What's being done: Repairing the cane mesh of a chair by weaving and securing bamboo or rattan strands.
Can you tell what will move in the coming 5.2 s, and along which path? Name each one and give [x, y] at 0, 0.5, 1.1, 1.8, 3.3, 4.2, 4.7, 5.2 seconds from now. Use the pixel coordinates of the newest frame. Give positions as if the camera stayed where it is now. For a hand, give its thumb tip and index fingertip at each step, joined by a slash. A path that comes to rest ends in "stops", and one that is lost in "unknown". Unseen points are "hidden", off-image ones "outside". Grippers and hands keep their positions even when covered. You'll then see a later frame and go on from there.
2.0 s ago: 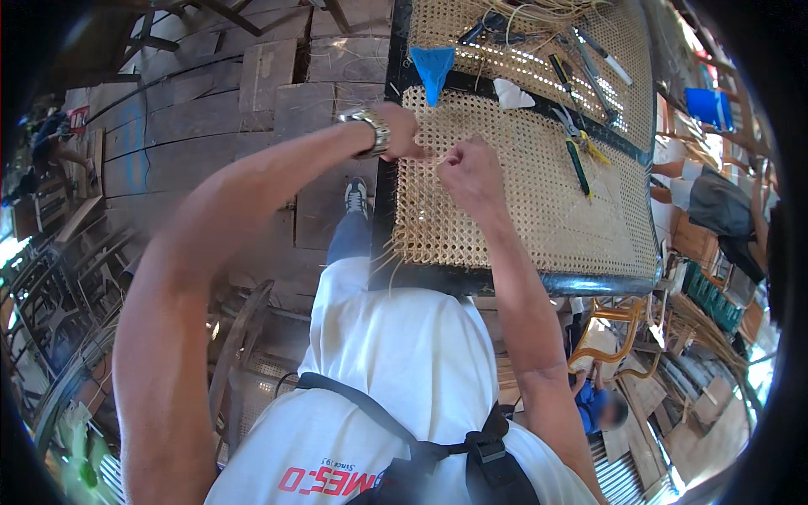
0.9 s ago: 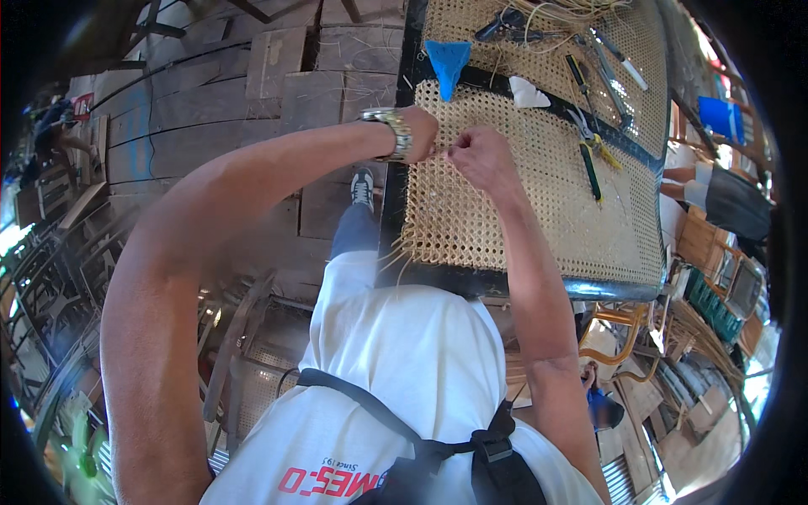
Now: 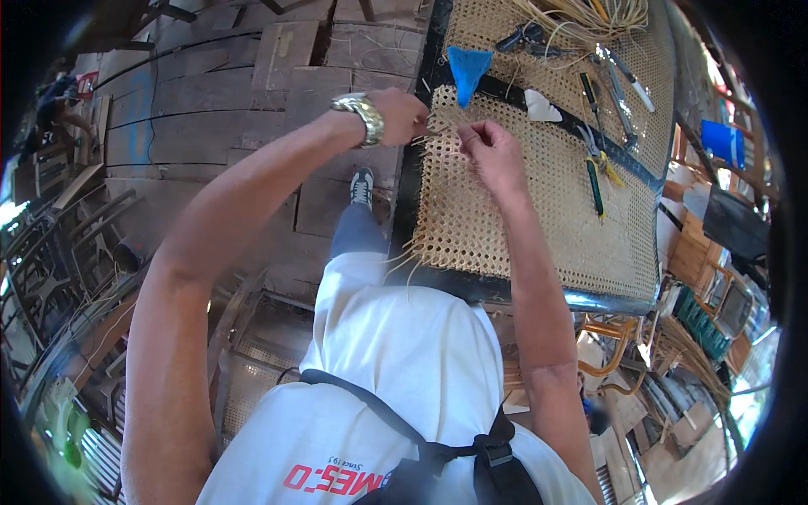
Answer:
small metal blade tool: hidden hidden hidden hidden [361, 82] [394, 122] [415, 149] [423, 180]
left hand: [425, 131]/[418, 123] [431, 148]/[422, 138] [414, 104]/[390, 95] [418, 131]/[410, 124] [374, 92]/[349, 114] [426, 111]/[414, 111] [412, 156]/[413, 152] [417, 178]/[422, 172]
right hand: [461, 132]/[460, 132] [464, 151]/[466, 153] [448, 164]/[456, 159] [443, 132]/[451, 137] [444, 130]/[442, 120] [574, 173]/[607, 154] [468, 136]/[464, 128] [425, 136]/[428, 137]

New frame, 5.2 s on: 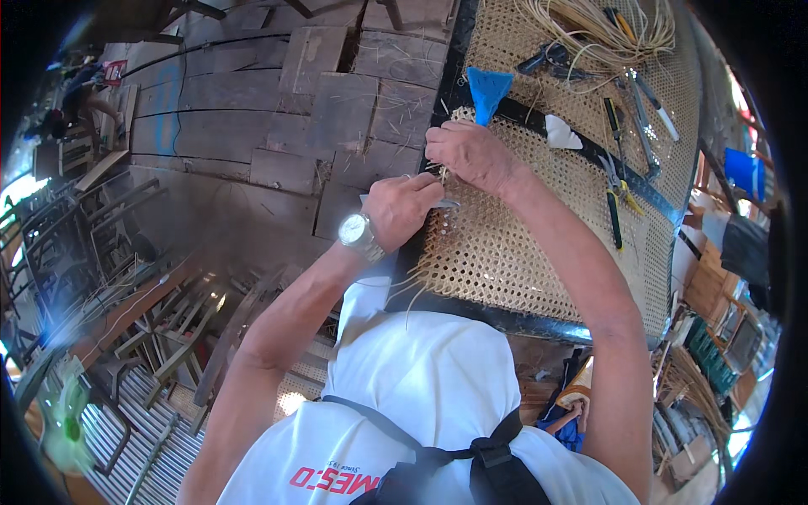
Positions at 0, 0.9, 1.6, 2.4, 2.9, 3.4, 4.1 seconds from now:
yellow and green pruning shears: [615, 193] [615, 193] [610, 191] [491, 209] [473, 190] stops
small metal blade tool: [436, 203] hidden hidden [412, 113] stops
left hand: [429, 201]/[435, 195] [430, 129]/[427, 123] [447, 140]/[430, 133] [440, 132]/[430, 128] stops
right hand: [440, 158]/[443, 159] [480, 169]/[486, 150] [596, 204]/[620, 173] [488, 173]/[465, 201] [466, 154]/[453, 183] stops

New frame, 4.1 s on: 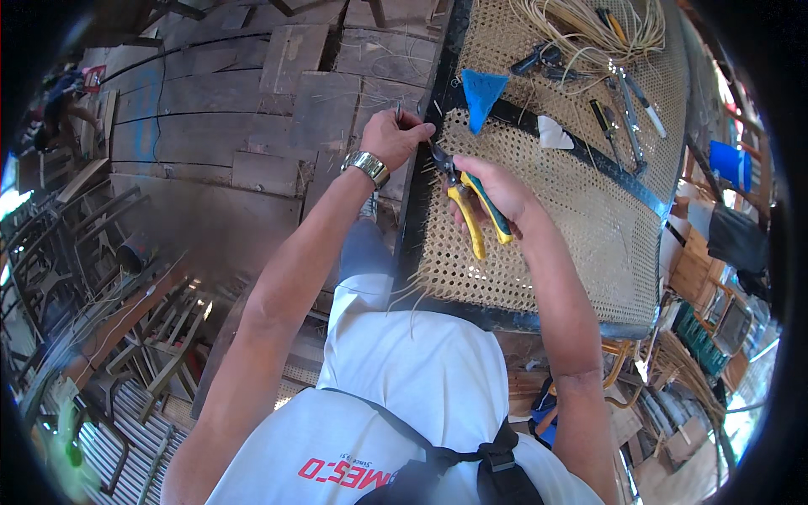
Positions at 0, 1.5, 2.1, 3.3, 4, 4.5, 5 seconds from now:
yellow and green pruning shears: [468, 194] [561, 159] stops
left hand: [430, 131]/[417, 131] [438, 148]/[435, 143] [435, 160]/[437, 152] [439, 157]/[425, 153] [435, 166]/[422, 159] [424, 155]/[415, 156] [431, 163]/[419, 154]
right hand: [456, 158]/[449, 191] [438, 164]/[446, 159] [452, 168]/[455, 167] [458, 162]/[457, 155] [459, 144]/[461, 139] [444, 157]/[434, 148] [446, 151]/[442, 148]

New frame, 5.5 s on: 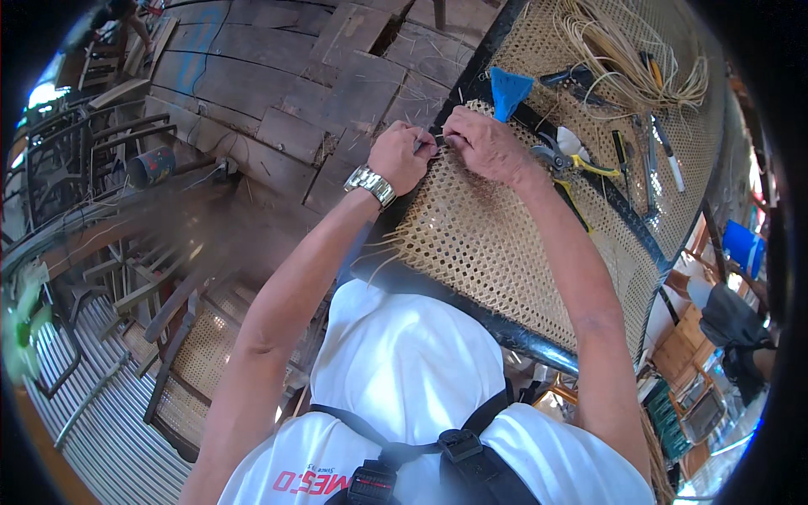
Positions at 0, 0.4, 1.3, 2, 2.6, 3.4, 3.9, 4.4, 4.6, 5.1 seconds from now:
small metal blade tool: [418, 143] [416, 145] hidden hidden hidden [505, 355] hidden hidden hidden hidden
long rattan strand: hidden hidden hidden hidden hidden [608, 226] [608, 226] [618, 299] [665, 330] [682, 370]
left hand: [432, 151]/[429, 144] [435, 149]/[426, 143] [438, 147]/[426, 138] [456, 138]/[424, 120] [482, 236]/[495, 211] [494, 355]/[492, 346] [513, 292]/[504, 277] [565, 306]/[562, 277] [584, 313]/[586, 288] [612, 327]/[615, 324]
right hand: [455, 138]/[454, 134] [454, 137]/[454, 134] [454, 129]/[455, 130] [524, 237]/[548, 206] [493, 343]/[529, 346] [551, 347]/[570, 339] [591, 317]/[602, 308] [626, 283]/[622, 281] [700, 334]/[699, 326] [695, 356]/[697, 345]

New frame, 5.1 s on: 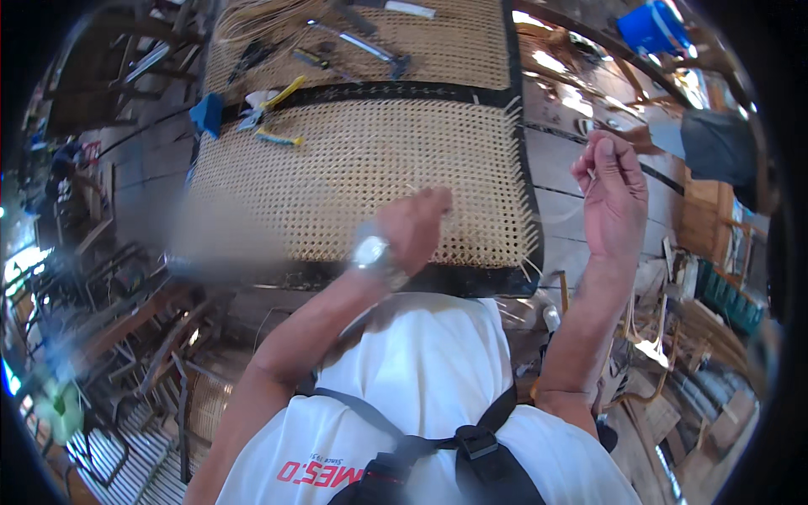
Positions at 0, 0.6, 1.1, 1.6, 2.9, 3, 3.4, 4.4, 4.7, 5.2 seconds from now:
blue cloth: [207, 115] [207, 115] [207, 115] [207, 115] [232, 92] [274, 79] [393, 191] [442, 51] [427, 56] [427, 56]
small metal blade tool: hidden [278, 136] [230, 159] [93, 179] [208, 197] [205, 171] [213, 164] [231, 150] [244, 177] [251, 171]
long rattan strand: [590, 184] [315, 101] [288, 96] [258, 100] hidden hidden [358, 115] [332, 146] [327, 138] [309, 130]
left hand: [429, 209]/[442, 204] [315, 128]/[327, 120] [268, 141]/[282, 126] [60, 164]/[61, 156] [226, 172]/[231, 174] [223, 151]/[226, 154] [271, 64]/[262, 63] [251, 136]/[261, 143] [245, 122]/[250, 130] [250, 110]/[259, 117]
right hand: [607, 149]/[598, 132] [322, 111]/[321, 103] [276, 123]/[279, 121] [258, 137]/[263, 138] [244, 91]/[245, 77] [283, 81]/[288, 69] [411, 186]/[396, 166] [433, 61]/[461, 41] [367, 62]/[373, 37] [281, 106]/[297, 82]

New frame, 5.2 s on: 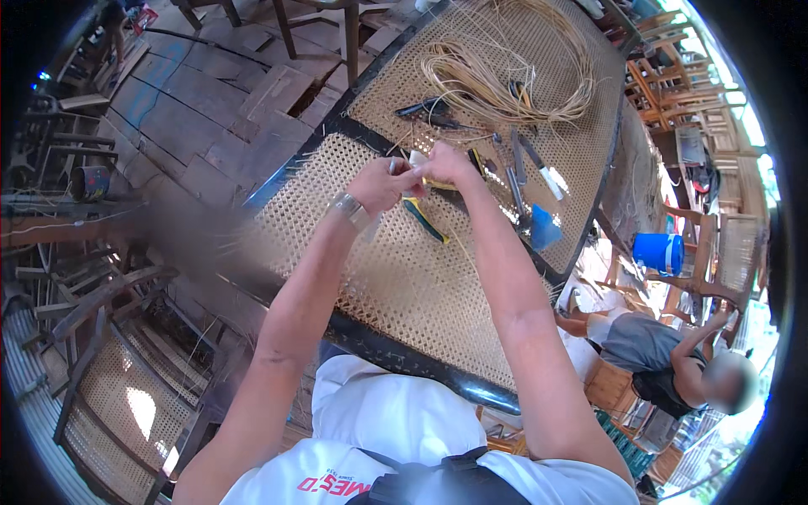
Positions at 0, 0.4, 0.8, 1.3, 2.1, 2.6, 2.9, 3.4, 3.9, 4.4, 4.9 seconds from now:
white wax lump: [418, 159] [474, 172] [495, 301] [493, 290] [506, 320] [479, 282] [487, 252] [625, 163] [528, 252] [545, 266] [545, 266]
small metal blade tool: [375, 221] [389, 164] [471, 144] [487, 214] [490, 190] [545, 289] [513, 278] [464, 263] [436, 256] [484, 370] hidden
long rattan strand: [448, 227] [476, 232] [505, 237] [505, 235] [511, 283] [527, 269] [515, 258] [497, 242] [479, 255] [525, 338] [508, 332]
left hand: [422, 172]/[418, 181] [417, 168]/[418, 178] [505, 158]/[501, 168] [530, 243]/[512, 228] [525, 211]/[517, 214] [568, 313]/[565, 300] [537, 285]/[535, 270] [501, 265]/[495, 268] [475, 202]/[470, 206] [488, 381]/[473, 401] [483, 371]/[482, 365]
right hand: [414, 170]/[433, 158] [477, 179]/[473, 166] [498, 306]/[495, 286] [490, 280]/[488, 287] [508, 330]/[508, 312] [475, 297]/[479, 283] [481, 267]/[487, 254] [608, 189]/[613, 162] [524, 258]/[537, 250] [604, 364]/[601, 361] [555, 319]/[553, 312]

